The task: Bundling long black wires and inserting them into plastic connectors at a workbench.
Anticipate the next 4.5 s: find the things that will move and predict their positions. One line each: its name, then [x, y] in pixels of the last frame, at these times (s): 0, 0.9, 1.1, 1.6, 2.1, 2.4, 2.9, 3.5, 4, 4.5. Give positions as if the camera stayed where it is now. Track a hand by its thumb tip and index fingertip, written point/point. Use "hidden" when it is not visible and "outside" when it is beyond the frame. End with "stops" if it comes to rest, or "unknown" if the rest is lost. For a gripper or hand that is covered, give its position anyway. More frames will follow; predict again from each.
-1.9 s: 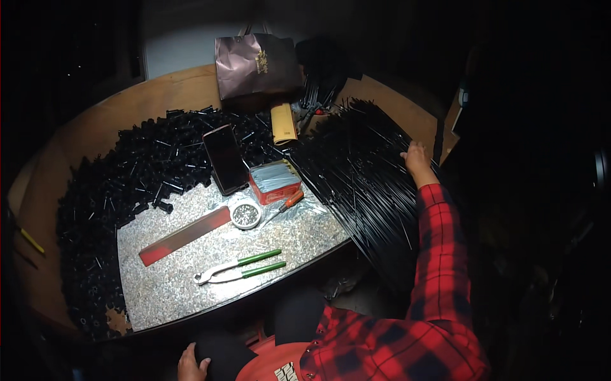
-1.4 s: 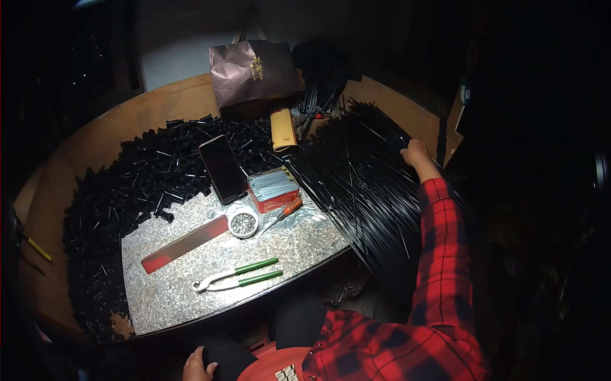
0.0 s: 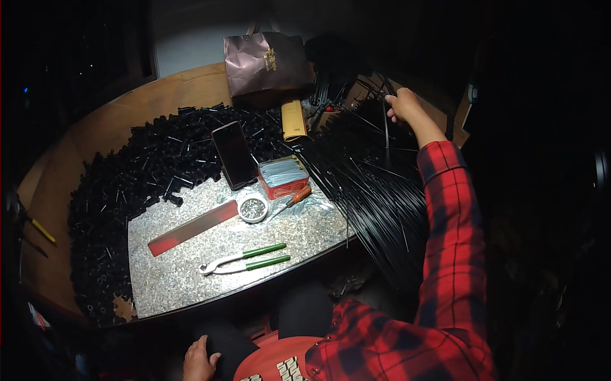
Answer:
bundle of long black wire ribs: [390, 107] [378, 79] [295, 111] [138, 248] [157, 261] [165, 271] [156, 285] stops
single long black wire rib: hidden hidden hidden hidden hidden hidden [359, 98] [358, 172] [377, 168] [380, 165]
right hand: [386, 97]/[391, 107] [365, 72]/[378, 75] [285, 123]/[298, 125] [206, 293]/[204, 276] [209, 285]/[214, 295] [209, 274]/[215, 287] [362, 99]/[359, 108] [350, 184]/[358, 180] [380, 180]/[380, 175] [380, 177]/[380, 173]

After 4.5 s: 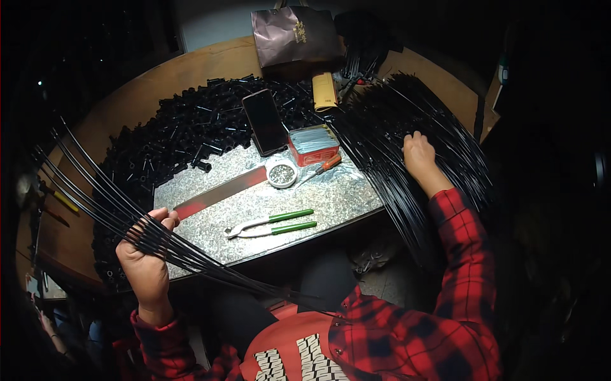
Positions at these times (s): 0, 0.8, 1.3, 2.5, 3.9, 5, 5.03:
bundle of long black wire ribs: [177, 248] [160, 232] [178, 176] [239, 240] [235, 238] [229, 228] [229, 228]
green-handled pincers: [270, 225] [262, 226] [276, 198] stops
left hand: [170, 221]/[165, 210] [164, 210]/[161, 199] [183, 160]/[184, 143] [257, 269]/[232, 234] [250, 272]/[221, 231] [257, 269]/[240, 228] [257, 268]/[241, 227]
right hand: [410, 150]/[410, 146] [285, 230]/[280, 212] [242, 265]/[236, 262] [274, 277]/[266, 272] [259, 270]/[252, 253] [276, 362]/[232, 367] [279, 361]/[234, 371]

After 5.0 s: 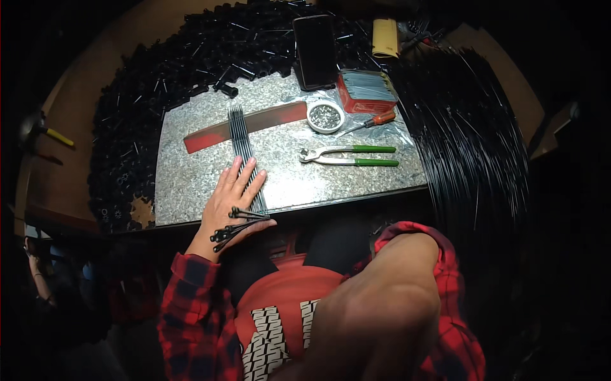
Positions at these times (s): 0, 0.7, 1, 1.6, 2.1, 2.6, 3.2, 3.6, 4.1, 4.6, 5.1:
short thin silver wire: hidden hidden hidden [263, 108] [253, 112] [254, 111] [256, 112] [255, 111] [251, 111] [245, 111] hidden
left hand: [273, 224]/[264, 174] [275, 219]/[263, 169] [247, 212]/[263, 173] [278, 223]/[262, 172] [274, 219]/[258, 172] unknown
right hand: outside [383, 90]/[384, 87] [387, 90]/[385, 91] [283, 106]/[277, 103] [273, 110]/[267, 107] [274, 111]/[268, 107] [277, 107]/[275, 106] [279, 108]/[278, 108] [275, 109]/[274, 109] [255, 111]/[253, 100] [325, 137]/[312, 95]

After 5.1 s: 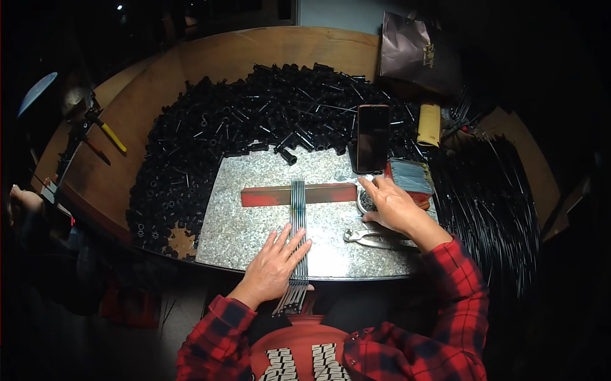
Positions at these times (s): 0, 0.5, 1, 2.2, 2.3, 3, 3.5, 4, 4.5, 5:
small round white dish of metal parts: [368, 200] [376, 189] stops
left hand: [296, 269]/[309, 241] [298, 267]/[313, 241] [313, 285]/[307, 243] [305, 277]/[313, 239] [304, 278]/[312, 240] [304, 272]/[307, 240] [311, 282]/[308, 239] unknown
right hand: [369, 217]/[364, 178] [337, 202]/[341, 184] [344, 189]/[351, 177] [419, 168]/[412, 161] [407, 166]/[399, 159] [329, 184]/[316, 173] [324, 184]/[316, 175] [324, 184]/[313, 173] [323, 182]/[320, 177] [317, 181]/[312, 174]

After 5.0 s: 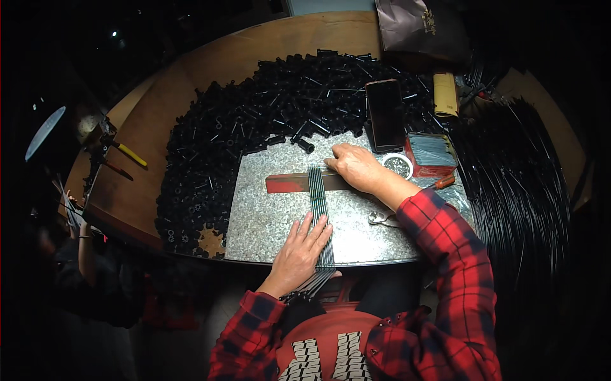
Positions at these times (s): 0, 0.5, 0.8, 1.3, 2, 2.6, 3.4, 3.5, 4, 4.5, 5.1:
bundle of long black wire ribs: hidden hidden hidden [320, 229] [305, 251] [305, 254] [307, 250] [306, 252] [309, 251] stops
short thin silver wire: hidden hidden hidden [435, 147] [349, 255] [333, 268] [342, 270] [338, 273] [332, 269] [328, 271] [317, 279]
right hand: [336, 166]/[330, 160] [335, 163]/[325, 156] [412, 138]/[408, 133] [445, 152]/[448, 148] [394, 258]/[363, 252] [384, 266]/[343, 261] [383, 266]/[356, 260] [380, 270]/[348, 264] [376, 271]/[344, 260] [375, 273]/[341, 261] [372, 285]/[333, 271]

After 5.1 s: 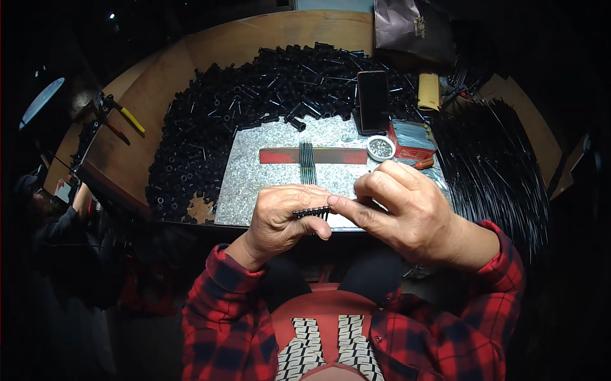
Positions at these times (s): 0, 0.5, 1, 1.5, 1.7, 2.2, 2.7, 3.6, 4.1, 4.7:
bundle of long black wire ribs: [309, 192] [307, 202] [330, 202] [306, 199] [303, 198] [331, 195] [338, 203] [333, 225] stops
short thin silver wire: [317, 209] [298, 220] hidden hidden hidden hidden hidden hidden hidden hidden
left hand: [331, 240]/[333, 203] [338, 243]/[337, 218] [329, 233]/[328, 194] [300, 161]/[304, 169] [264, 164]/[273, 168] [300, 212]/[321, 212] [295, 196]/[274, 158] [294, 189]/[277, 150] [195, 156]/[196, 155] [241, 135]/[240, 130]
right hand: [365, 218]/[333, 196] [328, 225]/[314, 205] [362, 132]/[366, 114] [417, 38]/[409, 8] [327, 242]/[318, 229] [363, 170]/[342, 181] [316, 232]/[325, 231] [322, 220]/[320, 226] stops

